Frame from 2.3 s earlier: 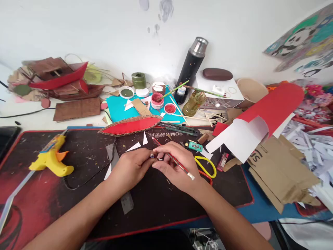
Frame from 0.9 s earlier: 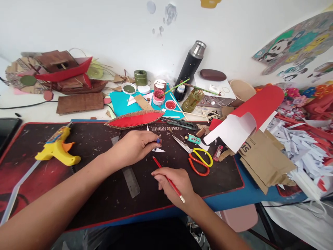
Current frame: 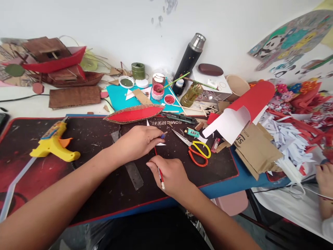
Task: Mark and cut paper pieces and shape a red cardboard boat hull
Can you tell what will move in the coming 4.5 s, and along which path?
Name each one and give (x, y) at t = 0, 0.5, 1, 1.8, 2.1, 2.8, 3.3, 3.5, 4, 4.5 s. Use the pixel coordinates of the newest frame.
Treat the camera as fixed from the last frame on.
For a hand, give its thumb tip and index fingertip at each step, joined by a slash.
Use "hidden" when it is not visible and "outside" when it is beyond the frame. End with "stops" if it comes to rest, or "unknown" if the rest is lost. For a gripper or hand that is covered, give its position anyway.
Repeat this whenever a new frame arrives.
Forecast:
red pencil: (159, 169) (157, 165) (156, 165) (157, 166) (159, 166) (156, 165) (153, 167) stops
right hand: (149, 163)/(151, 168) (148, 157)/(152, 164) (147, 157)/(150, 163) (148, 159)/(152, 166) (150, 159)/(153, 167) (147, 158)/(151, 164) (144, 158)/(148, 160) stops

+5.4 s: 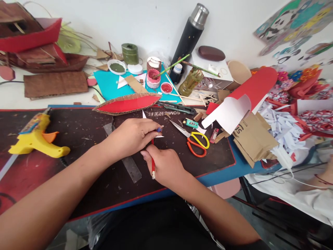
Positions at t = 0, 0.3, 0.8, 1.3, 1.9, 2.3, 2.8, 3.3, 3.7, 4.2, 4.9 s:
red pencil: (153, 160) (158, 163) (174, 148) (171, 144) (175, 146) (179, 144) (168, 139) (144, 135) stops
blue pen-like tool: (159, 130) (159, 129) (157, 131) (143, 120) (140, 121) (138, 126) (135, 133) stops
small white paper triangle: (159, 137) (159, 137) (159, 137) (159, 137) (159, 137) (158, 137) (142, 110) (134, 105) (139, 121) (144, 120) (140, 118)
left hand: (160, 132)/(161, 132) (159, 132)/(161, 131) (158, 133)/(159, 133) (149, 123)/(147, 122) (142, 124)/(129, 127) (151, 135)/(151, 137) (141, 112)/(135, 117) (135, 110)/(128, 118) (138, 122)/(134, 126) (143, 119)/(136, 125) (140, 116)/(133, 125)
right hand: (142, 152)/(147, 157) (146, 157)/(150, 164) (162, 144)/(159, 142) (159, 140)/(157, 140) (160, 142)/(158, 144) (163, 141)/(158, 143) (156, 139)/(152, 134) (155, 128)/(149, 124) (142, 119)/(141, 122) (144, 121)/(141, 122) (195, 143)/(191, 136)

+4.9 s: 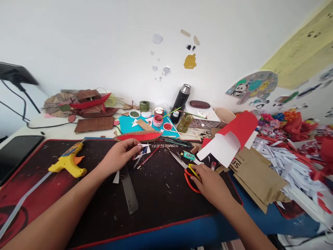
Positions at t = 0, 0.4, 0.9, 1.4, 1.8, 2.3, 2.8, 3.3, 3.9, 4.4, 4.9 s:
small white paper triangle: (144, 145) (144, 146) (144, 146) (144, 151) (142, 147) (141, 148) (145, 149) (141, 136) (144, 130) (145, 131) (146, 132)
orange and yellow scissors: (187, 171) (187, 182) (176, 169) (155, 147) (151, 146) (155, 150) (156, 152) (164, 147) (162, 154) (159, 156) (158, 155)
left hand: (144, 145)/(138, 153) (143, 146)/(138, 153) (143, 145)/(138, 153) (144, 148)/(140, 154) (145, 147)/(141, 150) (147, 148)/(140, 151) (151, 148)/(143, 151) (146, 138)/(139, 135) (151, 132)/(144, 135) (151, 132)/(144, 136) (151, 133)/(146, 139)
right hand: (193, 176)/(190, 168) (187, 185)/(186, 177) (176, 171)/(166, 167) (147, 147)/(149, 149) (141, 146)/(145, 147) (143, 151)/(146, 149) (143, 154)/(145, 152) (164, 141)/(148, 143) (148, 148)/(148, 154) (144, 153)/(148, 158) (145, 152)/(150, 158)

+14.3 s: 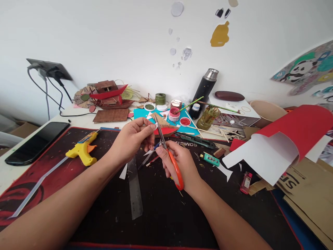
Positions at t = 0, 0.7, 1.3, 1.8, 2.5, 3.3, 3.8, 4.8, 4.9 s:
small white paper triangle: (156, 125) (154, 126) (154, 125) (154, 125) (151, 124) (151, 121) (152, 120) (150, 120) (149, 120)

